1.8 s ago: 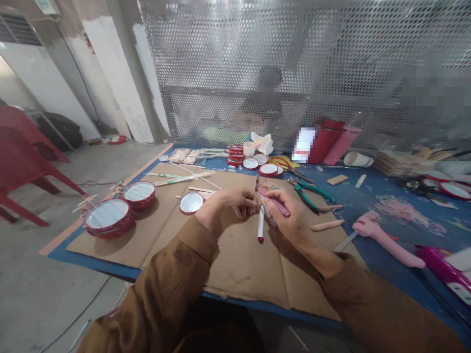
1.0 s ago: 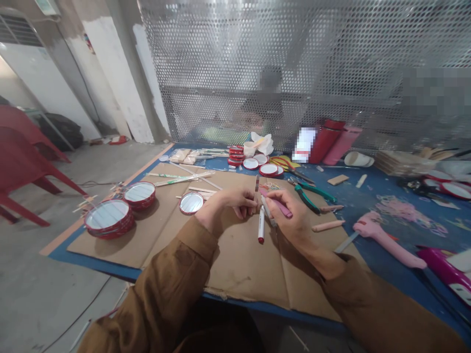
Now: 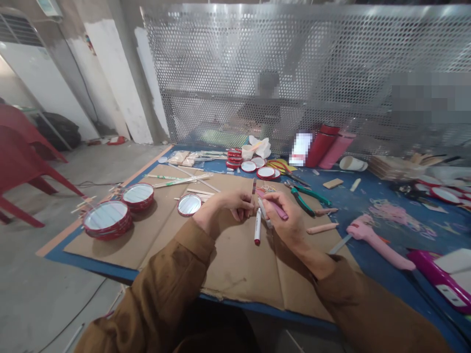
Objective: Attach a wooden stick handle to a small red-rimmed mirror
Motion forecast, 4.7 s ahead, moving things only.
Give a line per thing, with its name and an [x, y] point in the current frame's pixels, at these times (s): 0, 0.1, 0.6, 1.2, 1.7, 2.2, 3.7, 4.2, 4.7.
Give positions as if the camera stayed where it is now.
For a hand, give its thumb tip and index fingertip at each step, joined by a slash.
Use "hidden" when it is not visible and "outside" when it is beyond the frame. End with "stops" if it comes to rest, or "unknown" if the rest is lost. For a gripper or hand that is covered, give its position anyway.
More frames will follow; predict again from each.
pink marker pen: [274, 206] [276, 205] [275, 205] [278, 205] [274, 206] [274, 206] [285, 205] [284, 204] [287, 203]
right hand: [265, 201]/[263, 200] [268, 200]/[266, 198] [267, 200]/[264, 199] [269, 200]/[267, 199] [265, 201]/[263, 202] [265, 201]/[263, 201] [274, 197]/[270, 199] [274, 197]/[270, 198] unknown

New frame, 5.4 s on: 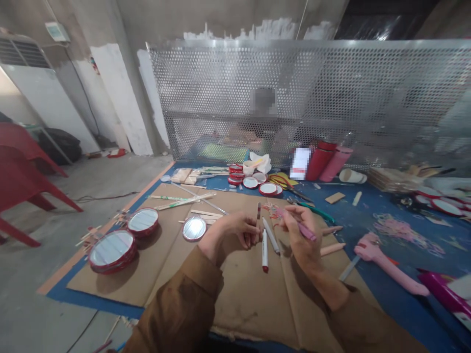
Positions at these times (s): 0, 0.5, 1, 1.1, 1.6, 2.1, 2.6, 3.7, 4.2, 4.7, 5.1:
pink marker pen: [299, 225] [287, 236] [285, 236] [286, 235] [283, 236] [283, 235] [278, 235] stops
right hand: [285, 211]/[284, 210] [271, 223]/[271, 229] [270, 223]/[270, 228] [270, 222]/[271, 226] [268, 223]/[267, 224] stops

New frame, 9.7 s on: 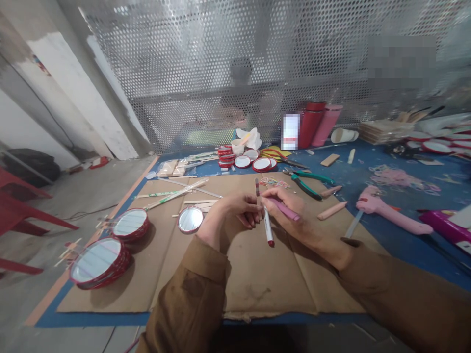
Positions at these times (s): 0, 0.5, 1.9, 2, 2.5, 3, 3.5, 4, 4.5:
pink marker pen: [283, 208] [284, 208] [286, 208] [288, 206] [282, 209] [288, 206] [295, 202] [287, 203] [283, 204]
right hand: [266, 200]/[263, 199] [267, 200]/[263, 200] [268, 199]/[265, 200] [268, 198]/[268, 200] [264, 203]/[263, 203] [269, 197]/[270, 198] [276, 194]/[275, 196] [273, 200]/[270, 200] [271, 201]/[268, 202]

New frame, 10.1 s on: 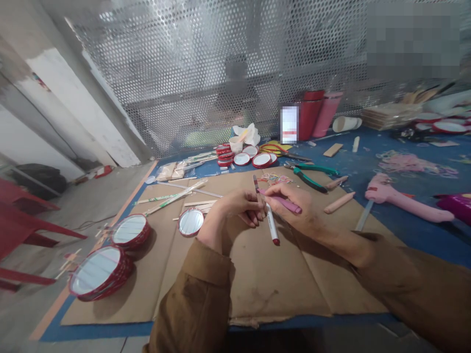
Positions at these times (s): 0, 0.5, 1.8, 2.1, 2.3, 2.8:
pink marker pen: [283, 202] [286, 202] [312, 187] [308, 169] [310, 174] [316, 195]
left hand: [273, 210]/[265, 215] [273, 210]/[265, 214] [271, 205]/[265, 212] [268, 200]/[267, 209] stops
right hand: [270, 199]/[266, 197] [270, 199]/[266, 198] [295, 179]/[290, 178] [298, 170]/[294, 161] [308, 173]/[296, 166] [318, 165]/[304, 158]

